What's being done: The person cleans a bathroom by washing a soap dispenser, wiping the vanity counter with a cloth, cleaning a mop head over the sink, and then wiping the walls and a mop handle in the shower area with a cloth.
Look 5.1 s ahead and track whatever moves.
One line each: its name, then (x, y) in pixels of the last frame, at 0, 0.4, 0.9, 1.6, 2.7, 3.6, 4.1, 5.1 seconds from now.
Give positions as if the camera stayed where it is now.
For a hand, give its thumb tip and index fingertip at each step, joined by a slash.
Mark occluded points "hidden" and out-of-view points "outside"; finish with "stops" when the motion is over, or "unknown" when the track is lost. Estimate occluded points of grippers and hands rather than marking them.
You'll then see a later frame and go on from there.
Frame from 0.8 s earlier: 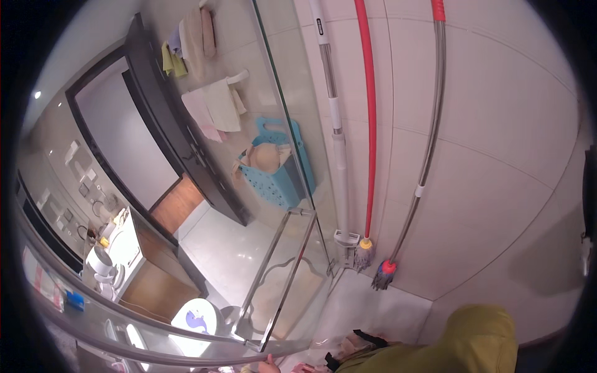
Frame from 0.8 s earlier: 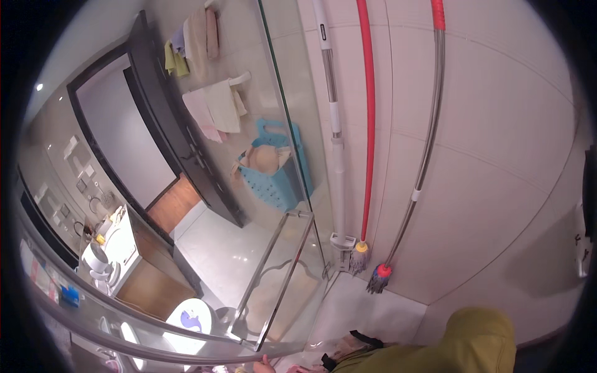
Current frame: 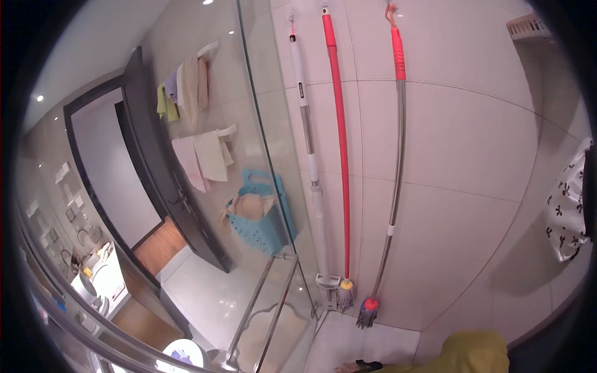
white cleaning cloth: hidden hidden hidden hidden (453, 93) (409, 204) (471, 161) (472, 270)
right hand: (403, 359)/(401, 361) (409, 367)/(404, 371) outside (410, 369)/(412, 372) (454, 101)/(450, 80) (419, 202)/(404, 193) (472, 168)/(471, 157) (476, 267)/(485, 265)

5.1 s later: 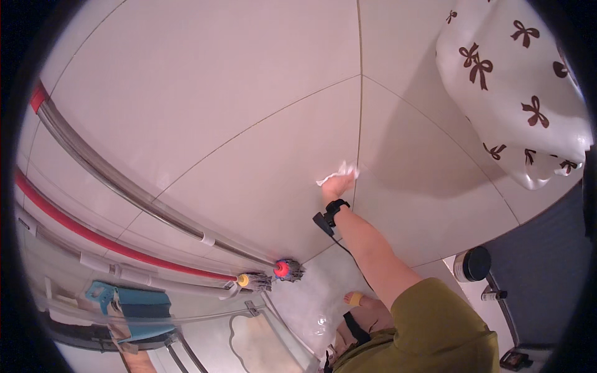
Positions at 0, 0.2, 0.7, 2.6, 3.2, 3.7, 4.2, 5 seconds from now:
white cleaning cloth: (340, 173) (295, 189) (85, 207) (210, 144) (241, 229) (276, 243) (329, 212) (335, 226)
right hand: (341, 167)/(351, 157) (288, 169)/(282, 180) (95, 200)/(69, 209) (219, 177)/(202, 171) (255, 234)/(241, 238) (288, 239)/(275, 244) (319, 208)/(337, 200) (330, 222)/(334, 223)

